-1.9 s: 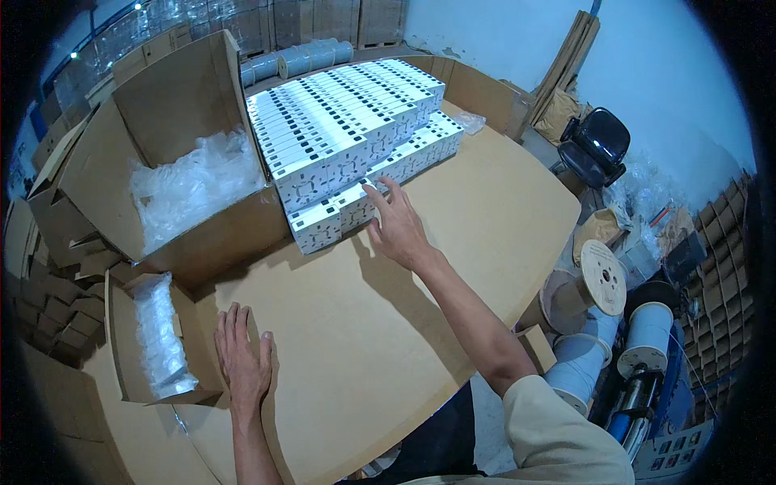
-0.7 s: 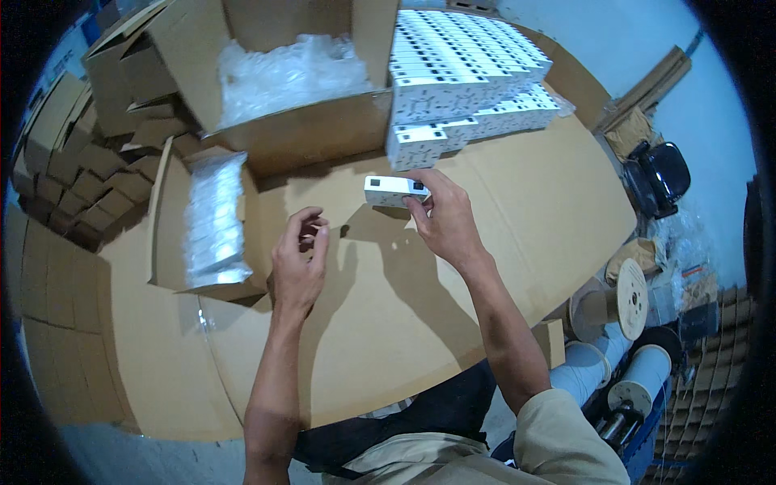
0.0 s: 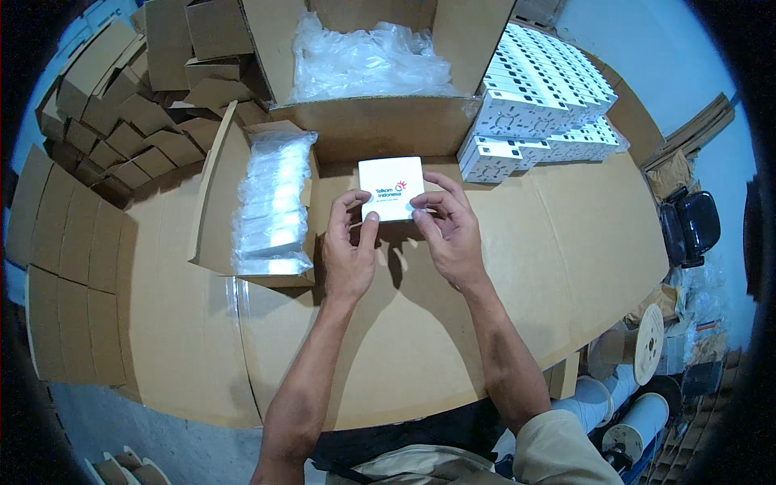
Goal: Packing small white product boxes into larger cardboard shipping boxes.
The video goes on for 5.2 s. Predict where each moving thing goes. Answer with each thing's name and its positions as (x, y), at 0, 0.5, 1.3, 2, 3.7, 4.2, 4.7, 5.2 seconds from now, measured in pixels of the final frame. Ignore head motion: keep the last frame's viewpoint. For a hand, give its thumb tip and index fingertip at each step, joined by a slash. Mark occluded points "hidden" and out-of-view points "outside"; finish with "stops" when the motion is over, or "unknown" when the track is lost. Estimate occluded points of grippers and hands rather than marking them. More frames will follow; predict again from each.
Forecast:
small white product box with logo: (392, 189) (395, 211) stops
clear plastic bag: hidden hidden hidden hidden outside (394, 257) (410, 283) (398, 270)
left hand: (371, 212)/(363, 193) (373, 231)/(359, 197) (368, 238)/(352, 188) (382, 31)/(382, 24) outside (396, 258)/(394, 243) (417, 278)/(410, 259) (410, 274)/(400, 262)
right hand: (418, 213)/(415, 198) (420, 224)/(430, 181) (431, 240)/(429, 212) (429, 242)/(429, 218) (429, 240)/(430, 223) (417, 292)/(441, 241) (425, 261)/(423, 253) (455, 245)/(450, 229)

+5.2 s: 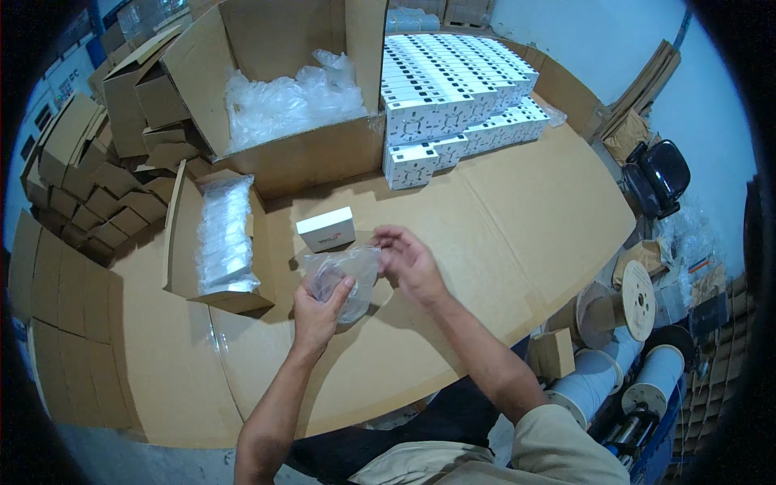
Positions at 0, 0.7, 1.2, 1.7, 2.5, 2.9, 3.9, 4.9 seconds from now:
clear plastic bag: (343, 281) (345, 289) (361, 289) (358, 286) (363, 271) (367, 269) (343, 287) (359, 283)
left hand: (353, 282)/(345, 274) (328, 274)/(322, 260) (348, 289)/(345, 269) (332, 269)/(322, 264) (357, 299)/(352, 280) (334, 296)/(333, 281) (304, 268)/(311, 263) (361, 286)/(341, 268)
right hand: (384, 248)/(380, 235) (366, 262)/(367, 260) (381, 252)/(379, 245) (386, 252)/(385, 243) (399, 245)/(398, 235) (404, 242)/(401, 235) (364, 267)/(366, 274) (372, 258)/(369, 237)

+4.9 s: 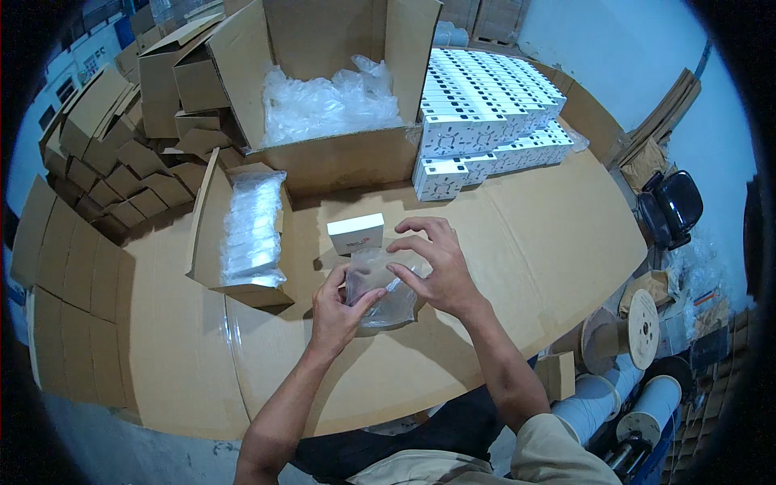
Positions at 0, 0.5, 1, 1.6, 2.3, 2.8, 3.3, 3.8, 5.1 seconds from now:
small white product box with logo: (355, 233) (355, 233) (355, 233) (359, 234) (392, 199) (382, 214) (379, 239) (370, 249) (363, 270)
clear plastic bag: (382, 289) (379, 292) (381, 283) (372, 277) (369, 279) (363, 276) (363, 279) (366, 288) (362, 267)
left hand: (384, 292)/(365, 272) (387, 295)/(366, 272) (390, 306)/(375, 279) (385, 299)/(364, 279) (380, 300)/(360, 277) (375, 297)/(353, 272) (373, 300)/(352, 278) (360, 275)/(357, 267) (335, 252)/(350, 247)
right hand: (399, 265)/(399, 244) (387, 284)/(395, 274) (391, 252)/(376, 243) (380, 239)/(380, 221) (426, 216)/(435, 207) (419, 223)/(430, 217) (412, 230)/(422, 222) (398, 236)/(404, 230) (387, 247)/(378, 243)

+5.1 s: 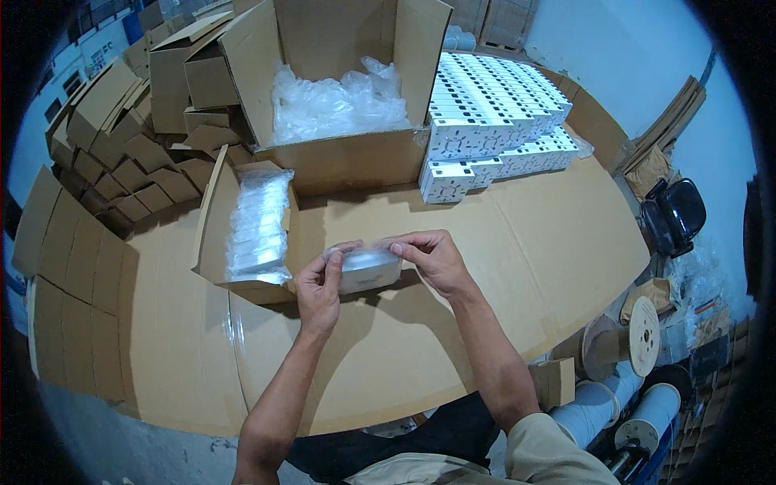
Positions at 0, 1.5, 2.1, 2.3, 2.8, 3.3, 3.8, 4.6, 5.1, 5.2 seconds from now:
small white product box with logo: (367, 270) (367, 271) (368, 269) (372, 267) (368, 271) (370, 269) (375, 268) (268, 218) (263, 238) (261, 249)
clear plastic bag: (366, 267) (364, 266) (365, 268) (371, 266) (368, 270) (369, 269) (375, 268) (262, 218) (259, 239) (257, 248)
left hand: (340, 252)/(354, 247) (346, 253)/(335, 256) (351, 262)/(329, 251) (372, 280)/(370, 267) (367, 272)/(355, 252) (370, 271)/(358, 253) (373, 271)/(360, 258) (358, 367)/(333, 329) stops
right hand: (392, 248)/(382, 244) (387, 269)/(377, 254) (386, 268)/(379, 252) (386, 268)/(379, 252) (388, 270)/(385, 257) (389, 267)/(385, 250) (394, 264)/(392, 248) (311, 238)/(309, 213) (303, 255)/(295, 227) (303, 259)/(285, 231)

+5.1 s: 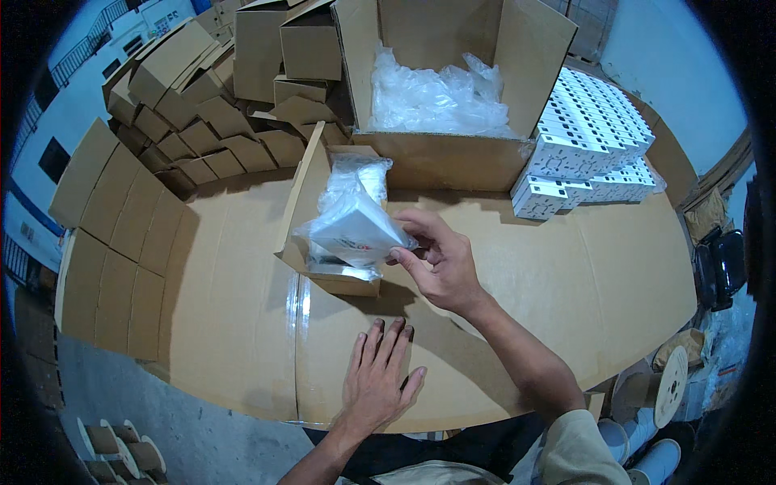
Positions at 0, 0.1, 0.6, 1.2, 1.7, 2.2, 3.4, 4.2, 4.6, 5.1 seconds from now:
small white product box with logo: (358, 229) (356, 241) (337, 251) (340, 256) (340, 256) hidden hidden hidden hidden hidden
clear plastic bag: (354, 229) (353, 240) (334, 248) (339, 257) (339, 257) hidden hidden hidden hidden hidden
long brown cardboard box with lid: (338, 218) (338, 218) (338, 218) (338, 218) (338, 218) (341, 219) (459, 342) (475, 362) stops
left hand: (421, 372)/(407, 331) (422, 372)/(407, 330) (421, 373)/(408, 330) (422, 370)/(405, 328) (419, 367)/(399, 325) (386, 256)/(285, 261) (404, 371)/(365, 298) (419, 392)/(393, 330) (405, 392)/(391, 349) (409, 382)/(396, 348)
right hand: (396, 253)/(393, 223) (396, 256)/(385, 226) (368, 263)/(340, 240) (358, 306)/(336, 254) (416, 297)/(414, 222) (502, 342)/(520, 277) (476, 361)/(521, 326) (488, 364)/(521, 342) (496, 374)/(522, 354) (477, 385)/(497, 374)

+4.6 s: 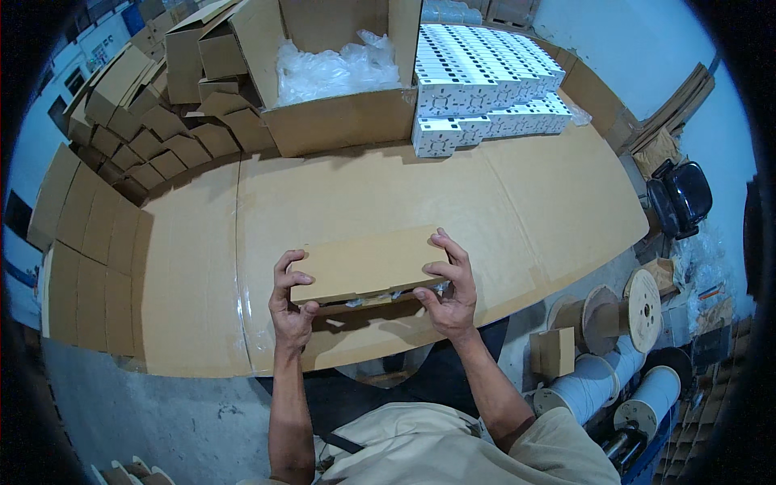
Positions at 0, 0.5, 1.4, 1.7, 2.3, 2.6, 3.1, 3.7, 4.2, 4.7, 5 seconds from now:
long brown cardboard box with lid: (367, 269) (367, 265) (368, 265) (369, 263) (370, 264) (370, 264) (370, 259) (367, 255) (371, 260) (236, 216) (61, 234)
left hand: (324, 311)/(310, 279) (326, 303)/(315, 278) (321, 307)/(316, 297) (322, 308)/(319, 301) (326, 306)/(320, 301) (365, 312)/(349, 294) (367, 300)/(355, 288) (361, 299)/(351, 291) (343, 309)/(312, 252) (241, 285)/(190, 250) (75, 283)/(42, 278)
right hand: (411, 289)/(430, 265) (397, 304)/(410, 287) (390, 304)/(396, 295) (417, 295)/(424, 281) (427, 289)/(429, 281) (393, 308)/(396, 290) (387, 297)/(391, 285) (428, 282)/(436, 273) (482, 264)/(471, 231) (481, 254)/(472, 236) (473, 251)/(470, 234)

